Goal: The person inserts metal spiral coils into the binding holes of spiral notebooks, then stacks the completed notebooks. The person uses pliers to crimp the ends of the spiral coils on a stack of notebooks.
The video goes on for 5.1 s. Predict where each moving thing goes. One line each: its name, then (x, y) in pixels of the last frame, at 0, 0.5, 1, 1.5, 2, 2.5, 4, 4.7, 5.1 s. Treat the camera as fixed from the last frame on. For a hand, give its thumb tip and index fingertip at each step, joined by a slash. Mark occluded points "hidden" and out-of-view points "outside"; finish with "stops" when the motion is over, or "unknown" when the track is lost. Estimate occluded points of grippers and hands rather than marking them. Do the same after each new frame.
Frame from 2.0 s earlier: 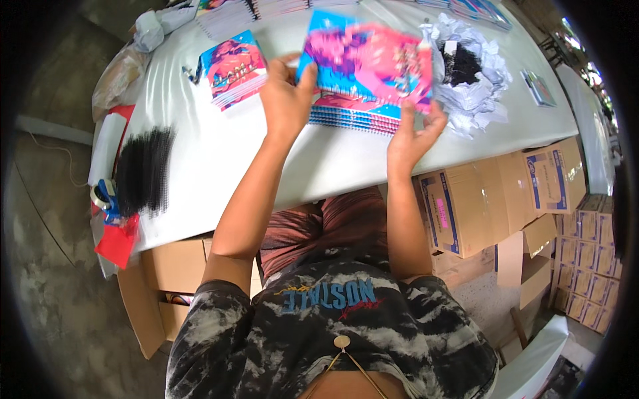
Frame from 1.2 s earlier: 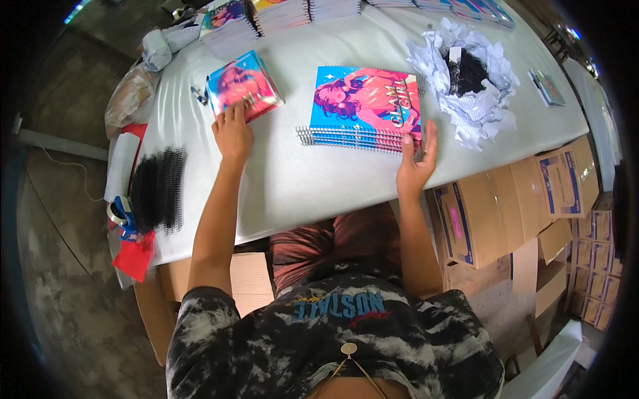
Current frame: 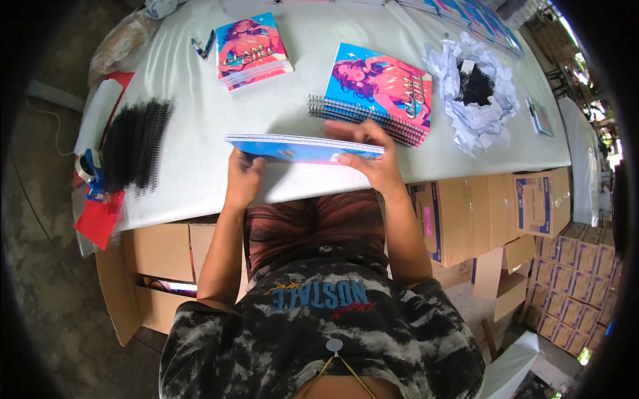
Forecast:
pink and blue Glam Girl notebook: (305, 150) (302, 145) (302, 141) (299, 144) (302, 148) (301, 159) (282, 178) (270, 167) (281, 179)
black metal spiral coil: hidden hidden hidden (193, 155) (180, 115) (182, 118) (222, 148) (241, 156) (256, 169)
left hand: (265, 160)/(266, 143) (170, 135)/(160, 137) (223, 135)/(226, 135) (218, 110)/(222, 126) (237, 121)/(234, 104) (229, 150)/(229, 133) (285, 224)/(262, 175) (309, 237)/(302, 185) (324, 223)/(302, 159)
right hand: (341, 156)/(341, 135) (339, 155)/(334, 135) (344, 148)/(341, 132) (343, 151)/(336, 135) (339, 156)/(333, 140) (341, 165)/(329, 148) (305, 192)/(297, 173) (304, 183)/(291, 163) (290, 190)/(276, 165)

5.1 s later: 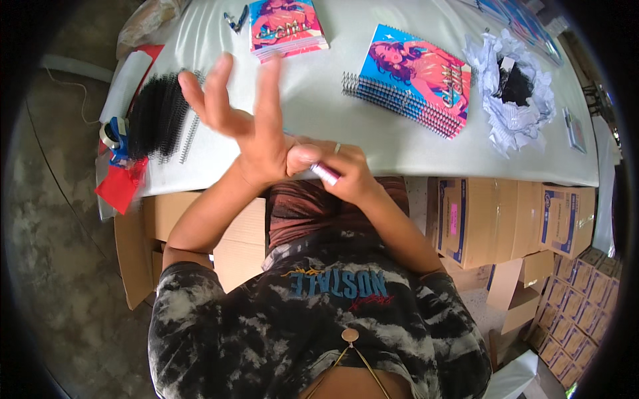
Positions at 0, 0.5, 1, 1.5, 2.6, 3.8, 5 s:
pink and blue Glam Girl notebook: (305, 153) (309, 168) (323, 159) (403, 41) (423, 69) (416, 67) (416, 67)
pink and blue Glam Girl notebook: (286, 20) (286, 20) (286, 20) (286, 20) (286, 20) (312, 134) (336, 109)
black metal spiral coil: (275, 135) (325, 124) (348, 136) (455, 10) (436, 43) (427, 38) (427, 38)
black metal spiral coil: (191, 135) (191, 135) (191, 135) (191, 135) (191, 135) (191, 135) (227, 99)
left hand: (347, 203)/(328, 134) (262, 145)/(270, 123) (299, 129)/(298, 121) (348, 5)/outside (361, 48)/(355, 58) (244, 133)/(206, 96) (230, 88)/(243, 104)
right hand: (315, 166)/(302, 139) (294, 159)/(292, 106) (313, 142)/(323, 130) (511, 102)/(512, 90) (450, 98)/(465, 102) (352, 145)/(350, 136) (369, 120)/(367, 101)

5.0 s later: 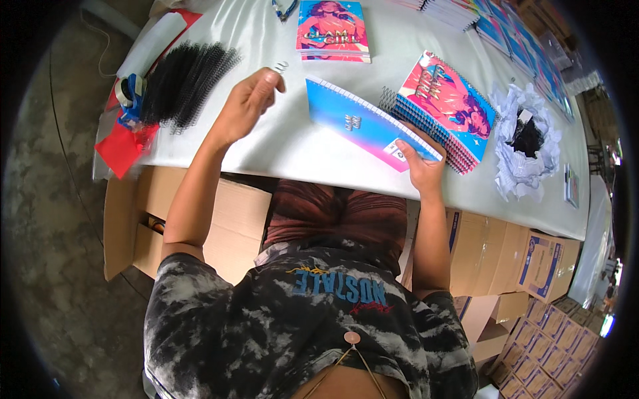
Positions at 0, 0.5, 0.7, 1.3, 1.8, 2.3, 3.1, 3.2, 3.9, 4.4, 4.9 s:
pink and blue Glam Girl notebook: (365, 123) (363, 127) (363, 126) (361, 142) (343, 155) (341, 162) (368, 137) (363, 136) (342, 166) (353, 172) (342, 172)
black metal spiral coil: (262, 85) (252, 119) (265, 82) (256, 79) (252, 93) (257, 95) (277, 59) (275, 66) (268, 111) (291, 113) (296, 118)
left hand: (274, 75)/(280, 95) (290, 69)/(288, 92) (294, 89)/(299, 80) (290, 115)/(305, 75) (310, 166)/(284, 104) (305, 94)/(298, 60) (343, 75)/(323, 54) (331, 79)/(298, 12) (325, 204)/(319, 136) (319, 225)/(335, 175) (327, 195)/(311, 111)
right hand: (398, 141)/(401, 124) (395, 144)/(393, 127) (396, 142)/(395, 126) (384, 158)/(381, 137) (361, 173)/(362, 153) (364, 179)/(362, 162) (396, 150)/(396, 135) (394, 154)/(392, 137) (358, 181)/(358, 162) (360, 178)/(364, 158) (350, 179)/(353, 154)

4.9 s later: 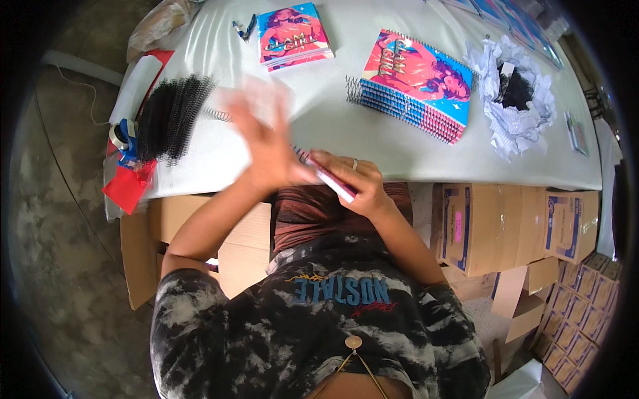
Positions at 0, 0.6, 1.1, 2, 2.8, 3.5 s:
pink and blue Glam Girl notebook: (315, 168) (305, 166) (304, 135) (322, 163) (424, 74) (412, 71)
pink and blue Glam Girl notebook: (293, 33) (293, 33) (293, 33) (293, 33) (296, 27) (291, 129)
black metal spiral coil: (260, 128) (251, 129) (293, 120) (339, 146) (403, 99) (394, 98)
left hand: (310, 194)/(274, 118) (340, 205)/(315, 130) (347, 211)/(307, 152) (294, 140)/(290, 118) (311, 46)/(310, 27) (240, 135)/(204, 102)
right hand: (329, 174)/(322, 149) (318, 176)/(308, 152) (320, 174)/(317, 134) (301, 139)/(315, 136) (456, 119)/(481, 113) (329, 141)/(324, 130)

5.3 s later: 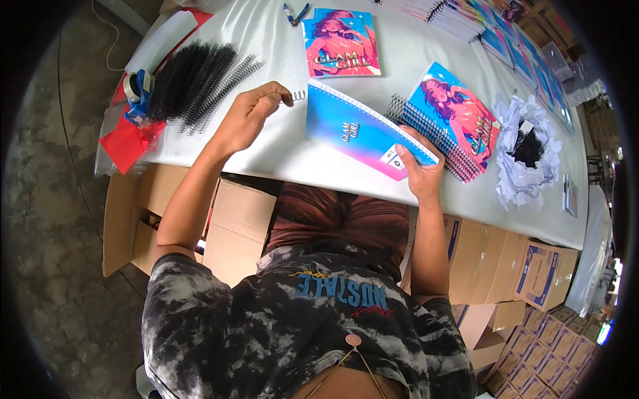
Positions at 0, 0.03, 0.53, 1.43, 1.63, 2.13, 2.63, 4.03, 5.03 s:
pink and blue Glam Girl notebook: (364, 132) (364, 132) (360, 138) (358, 147) (352, 148) (341, 161) (353, 174) (334, 162) (347, 186)
black metal spiral coil: (262, 108) (262, 108) (256, 128) (257, 70) (256, 92) (259, 104) (297, 119) (287, 121) (389, 162)
left hand: (277, 94)/(284, 103) (281, 95)/(287, 108) (290, 79)/(287, 109) (289, 120)/(302, 91) (324, 128)/(302, 65) (291, 164)/(259, 110) (324, 211)/(328, 153) (333, 171)/(344, 145) (328, 138)/(335, 130)
right hand: (398, 147)/(401, 130) (398, 147)/(400, 129) (394, 157)/(395, 141) (390, 167)/(385, 148) (384, 168)/(380, 149) (364, 180)/(362, 162) (362, 182)/(365, 164) (342, 175)/(342, 154) (354, 150)/(353, 146)

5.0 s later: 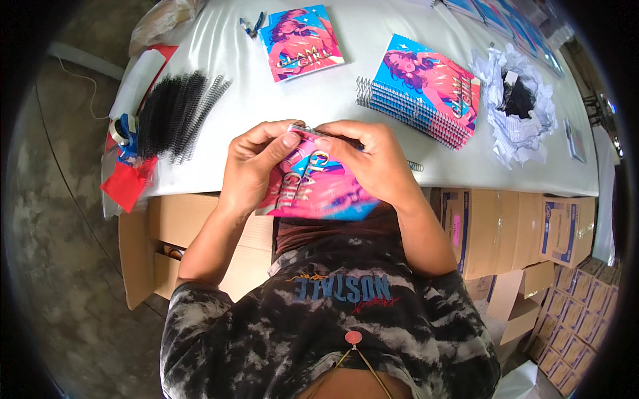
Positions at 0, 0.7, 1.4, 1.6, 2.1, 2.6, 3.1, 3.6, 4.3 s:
pink and blue Glam Girl notebook: (319, 180) (402, 118) (437, 81) (434, 80) stops
pink and blue Glam Girl notebook: (302, 46) (302, 46) (302, 46) (302, 46) (291, 60) (327, 132) (326, 134) (333, 119) (336, 121)
black metal spiral coil: (354, 146) (442, 93) (451, 56) (447, 54) stops
black metal spiral coil: hidden hidden hidden hidden hidden hidden (204, 105) (232, 111) (229, 108)
left hand: (292, 137)/(299, 128) (362, 105)/(357, 91) (369, 57)/(370, 68) (363, 59)/(365, 79) (276, 90)/(287, 73) (279, 142)/(274, 114) (210, 105)/(198, 102) (243, 98)/(252, 105) (256, 94)/(260, 109)
right hand: (320, 143)/(320, 139) (464, 119)/(481, 103) (471, 120)/(479, 115) (470, 117)/(473, 111) (446, 125)/(487, 126) (355, 147)/(356, 136) (361, 142)/(355, 124) (367, 131)/(363, 113) (371, 132)/(368, 115)

